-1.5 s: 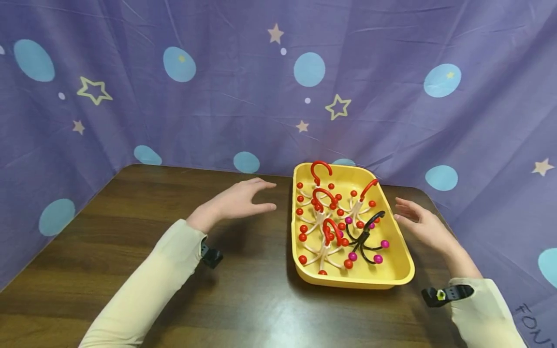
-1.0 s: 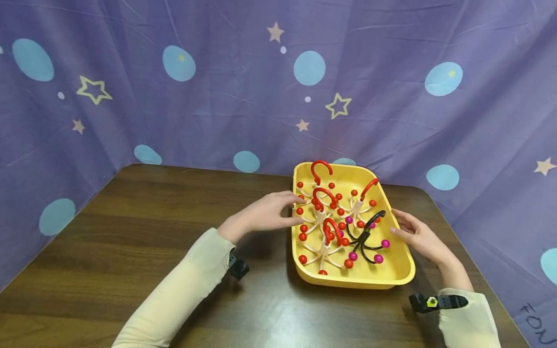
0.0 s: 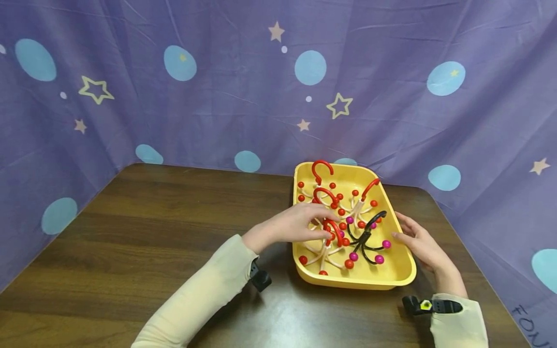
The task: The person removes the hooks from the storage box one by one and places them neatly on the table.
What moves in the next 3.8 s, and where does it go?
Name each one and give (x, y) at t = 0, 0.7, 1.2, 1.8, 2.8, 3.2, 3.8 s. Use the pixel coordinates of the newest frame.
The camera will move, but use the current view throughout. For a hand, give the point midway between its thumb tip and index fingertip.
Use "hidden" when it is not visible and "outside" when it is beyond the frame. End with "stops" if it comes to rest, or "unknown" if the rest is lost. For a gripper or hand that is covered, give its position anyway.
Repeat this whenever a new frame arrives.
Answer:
cream multi-prong hanger with red hook: (326, 248) (325, 245) (318, 231) (296, 209) (269, 187) (272, 183) (272, 179)
left hand: (330, 230) (326, 221) (323, 200) (294, 178) (265, 159) (267, 156) (262, 149)

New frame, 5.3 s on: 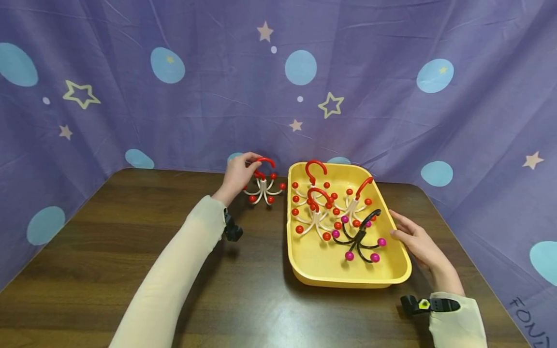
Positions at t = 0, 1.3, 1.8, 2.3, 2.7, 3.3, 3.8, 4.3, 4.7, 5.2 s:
cream multi-prong hanger with red hook: (316, 215) (316, 215) (316, 215) (316, 216) (316, 216) (318, 216) (317, 210) (307, 204) (292, 198) (274, 197)
left hand: (256, 160) (293, 180) (310, 188) (315, 192) (315, 193) (313, 188) (312, 180) (304, 170) (291, 163) (271, 163)

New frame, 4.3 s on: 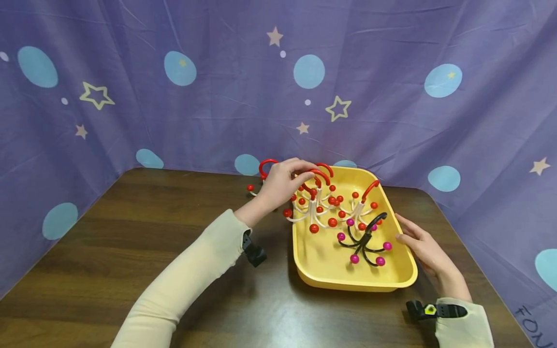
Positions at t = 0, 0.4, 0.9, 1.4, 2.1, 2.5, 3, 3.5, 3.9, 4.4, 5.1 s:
cream multi-prong hanger with red hook: (313, 205) (298, 199) (280, 198) (269, 201) (268, 205) stops
left hand: (310, 172) (298, 165) (278, 164) (267, 167) (264, 176) (264, 177) (267, 181) (266, 181) (268, 181) (280, 174) (325, 190)

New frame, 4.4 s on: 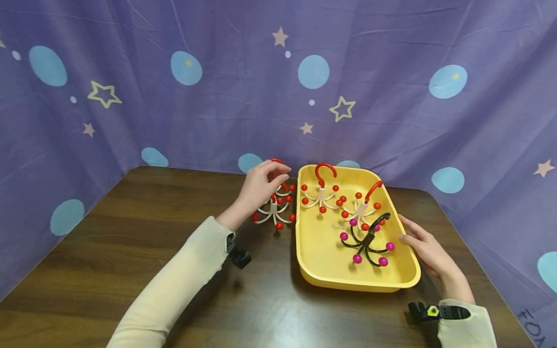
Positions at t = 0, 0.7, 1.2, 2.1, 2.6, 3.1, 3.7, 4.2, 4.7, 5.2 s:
black multi-prong hanger with magenta tips: (368, 239) (368, 239) (368, 239) (368, 239) (366, 245) (363, 237) (345, 224) (324, 219) (302, 216) (284, 215)
left hand: (284, 174) (329, 190) (364, 213) (379, 225) (374, 223) (368, 210) (349, 193) (326, 186) (301, 183) (281, 182)

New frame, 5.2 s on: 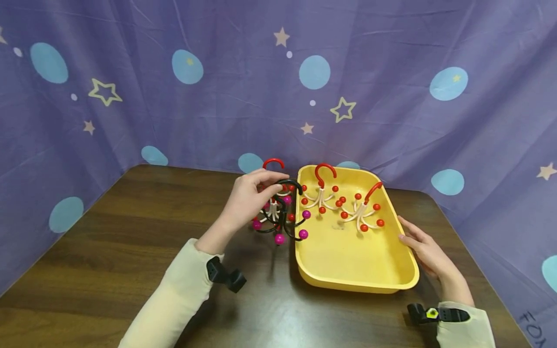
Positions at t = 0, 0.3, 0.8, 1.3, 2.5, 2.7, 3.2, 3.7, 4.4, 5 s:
black multi-prong hanger with magenta tips: (283, 216) (275, 218) (272, 222) (269, 225) (273, 232) (274, 227) stops
left hand: (280, 183) (272, 186) (266, 190) (259, 194) (264, 206) (270, 202) (296, 190) (328, 185) (353, 189) (364, 188)

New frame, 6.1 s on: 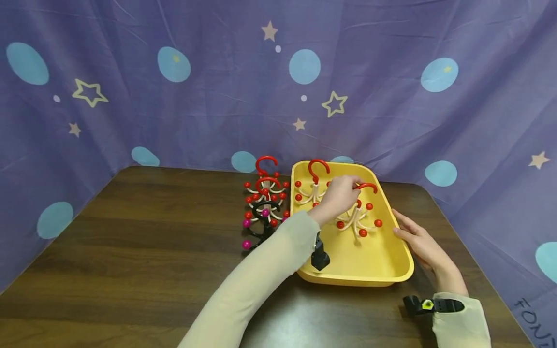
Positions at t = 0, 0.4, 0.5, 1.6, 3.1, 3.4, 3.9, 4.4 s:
cream multi-prong hanger with red hook: (356, 214) (358, 210) (358, 209) (317, 177) (235, 168) (230, 168) (231, 174) (236, 179)
left hand: (356, 187) (359, 180) (358, 179) (312, 140) (220, 133) (213, 135) (218, 144) (224, 152)

